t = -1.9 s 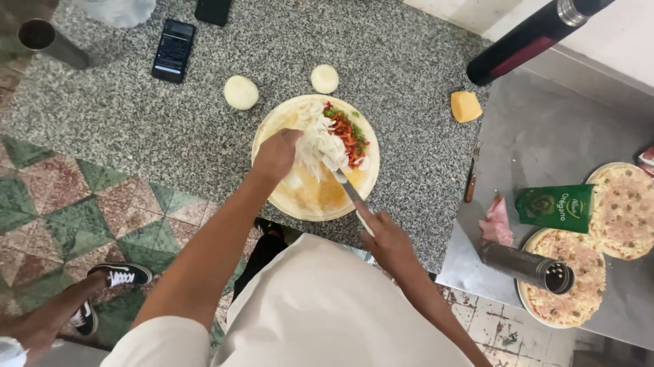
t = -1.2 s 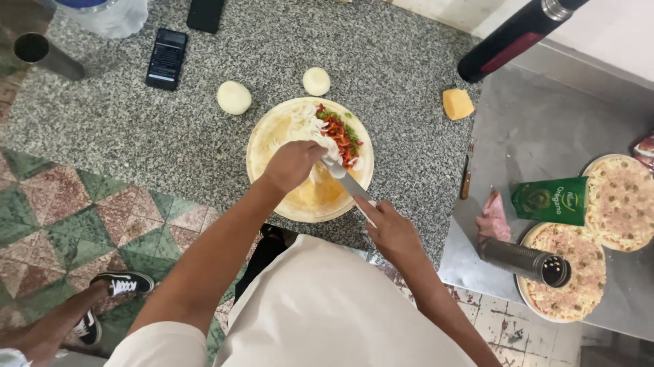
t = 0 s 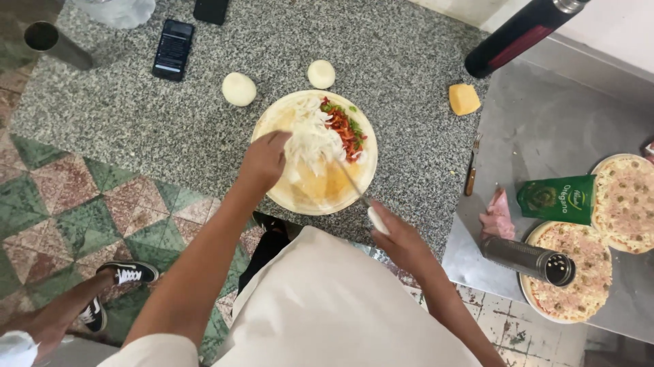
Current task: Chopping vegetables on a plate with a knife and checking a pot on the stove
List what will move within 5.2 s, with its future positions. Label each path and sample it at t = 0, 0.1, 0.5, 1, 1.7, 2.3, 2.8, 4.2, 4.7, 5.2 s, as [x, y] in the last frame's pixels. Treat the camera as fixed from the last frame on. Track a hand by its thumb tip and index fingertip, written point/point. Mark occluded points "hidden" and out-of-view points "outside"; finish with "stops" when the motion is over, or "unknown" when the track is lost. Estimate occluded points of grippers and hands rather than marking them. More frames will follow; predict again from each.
white-handled kitchen knife: [362, 196] [343, 199] [326, 184] [330, 196] [325, 200] [318, 194] [319, 196] [320, 200] [326, 211] [313, 198]
left hand: [283, 152]/[292, 134] [281, 165]/[287, 151] [297, 186]/[294, 163] [295, 193]/[291, 173] [297, 186]/[289, 172] [299, 188]/[290, 176] [295, 186]/[290, 176] stops
right hand: [372, 234]/[371, 200] [365, 235]/[359, 203] [350, 214]/[341, 185] [349, 231]/[343, 199] [345, 233]/[335, 203] [334, 223]/[326, 194] [336, 228]/[326, 197] [339, 237]/[331, 204] [343, 246]/[333, 213] [327, 227]/[319, 196]

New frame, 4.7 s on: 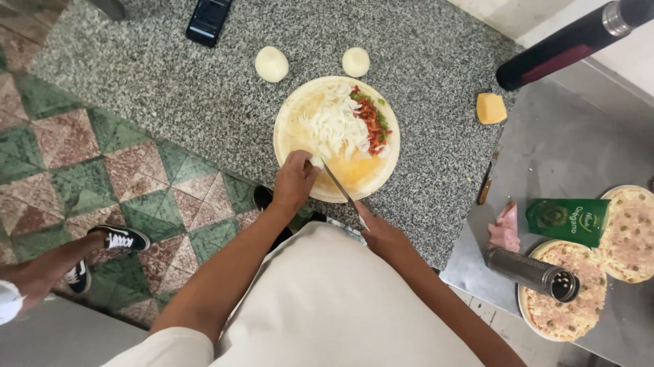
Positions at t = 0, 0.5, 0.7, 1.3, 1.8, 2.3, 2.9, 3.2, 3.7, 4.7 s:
white-handled kitchen knife: [347, 197] [336, 182] [336, 183] [336, 183] [332, 176] [340, 181] [341, 192] [340, 188] [333, 184] [332, 186]
right hand: [361, 233]/[353, 200] [346, 213]/[342, 181] [351, 220]/[345, 188] [351, 217]/[344, 185] [345, 212]/[339, 179] [355, 224]/[351, 189] [353, 228]/[347, 195] [353, 229]/[348, 194] [347, 218]/[341, 186] [346, 222]/[341, 190]

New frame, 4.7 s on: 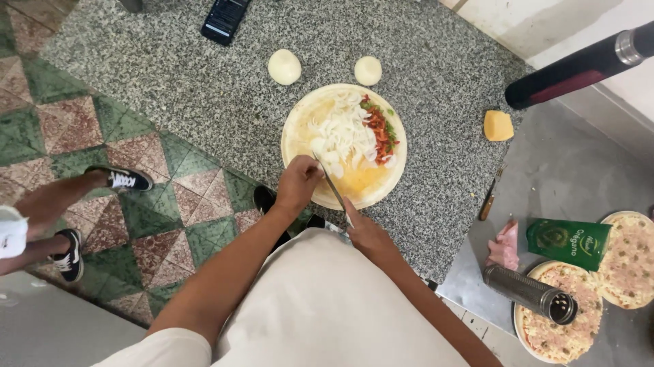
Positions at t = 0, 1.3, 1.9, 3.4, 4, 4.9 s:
white-handled kitchen knife: [336, 193] [339, 182] [335, 188] [360, 195] [353, 194] [349, 189]
right hand: [348, 230]/[345, 197] [349, 221]/[349, 186] [345, 225]/[344, 190] [385, 227]/[376, 197] [381, 224]/[363, 195] [369, 215]/[351, 188]

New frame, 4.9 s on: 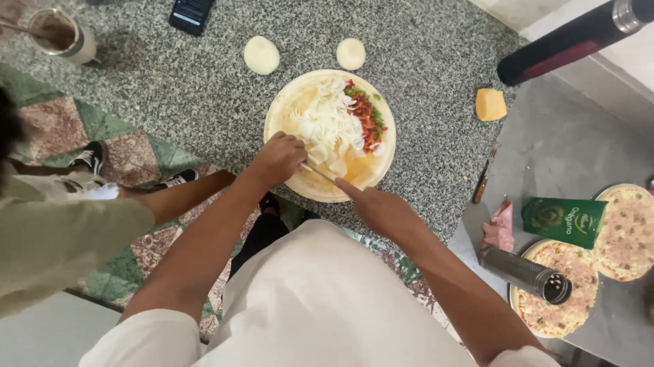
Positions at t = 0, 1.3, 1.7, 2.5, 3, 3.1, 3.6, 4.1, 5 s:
white-handled kitchen knife: [335, 181] [342, 190] [339, 188] [331, 181] [350, 200] [352, 198] [368, 204] stops
left hand: [303, 170]/[299, 160] [305, 166]/[302, 160] [310, 168]/[302, 161] [308, 168]/[301, 161] [300, 149]/[308, 142] [306, 148]/[319, 137] [315, 168]/[315, 165] [316, 157]/[312, 158] [304, 166]/[302, 162]
right hand: [357, 208]/[338, 181] [367, 220]/[350, 190] [364, 218]/[346, 189] [353, 209]/[334, 179] [378, 233]/[360, 200] [380, 235]/[363, 202] [394, 244]/[380, 208] [390, 242]/[376, 205] [386, 241]/[375, 205]

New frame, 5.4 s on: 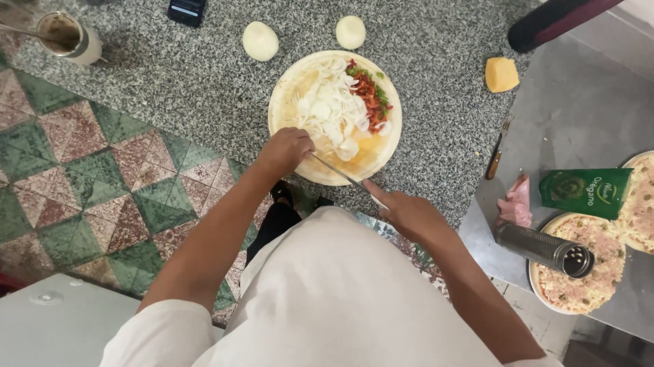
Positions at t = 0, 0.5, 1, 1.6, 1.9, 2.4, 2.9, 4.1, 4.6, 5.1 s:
white-handled kitchen knife: [352, 180] [343, 171] [340, 168] [332, 166] [339, 173] [374, 184] [386, 194] hidden hidden [356, 166]
left hand: [313, 156]/[310, 151] [312, 157]/[309, 151] [312, 157]/[307, 151] [313, 159]/[307, 151] [312, 158]/[308, 152] [310, 119]/[313, 114] [323, 129]/[330, 125] [350, 154]/[356, 148] [334, 148]/[336, 149] [342, 129]/[336, 135]
right hand: [382, 214]/[364, 180] [372, 198]/[351, 167] [366, 194]/[347, 166] [353, 193]/[336, 163] [363, 203]/[345, 172] [401, 217]/[388, 186] [410, 233]/[401, 196] unknown

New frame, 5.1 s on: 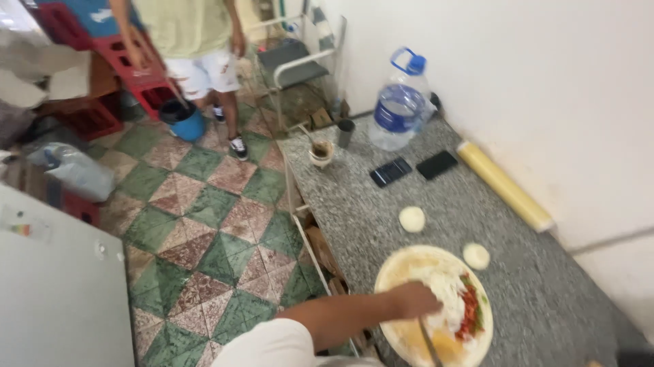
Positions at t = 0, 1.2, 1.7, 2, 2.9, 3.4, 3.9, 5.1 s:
white-handled kitchen knife: [430, 345] [445, 339] [448, 357] outside [433, 343] [426, 332] [434, 357] [425, 320]
left hand: [436, 307]/[427, 307] [408, 276]/[411, 273] [411, 299]/[414, 296] [403, 313]/[404, 313] [401, 317]/[402, 313] [401, 316]/[403, 313] [409, 307]/[412, 308] [427, 266]/[425, 267]
right hand: outside/[456, 330] outside/[454, 351] outside/[463, 364] outside outside/[440, 343] [430, 366]/[431, 329] outside [412, 361]/[432, 339]

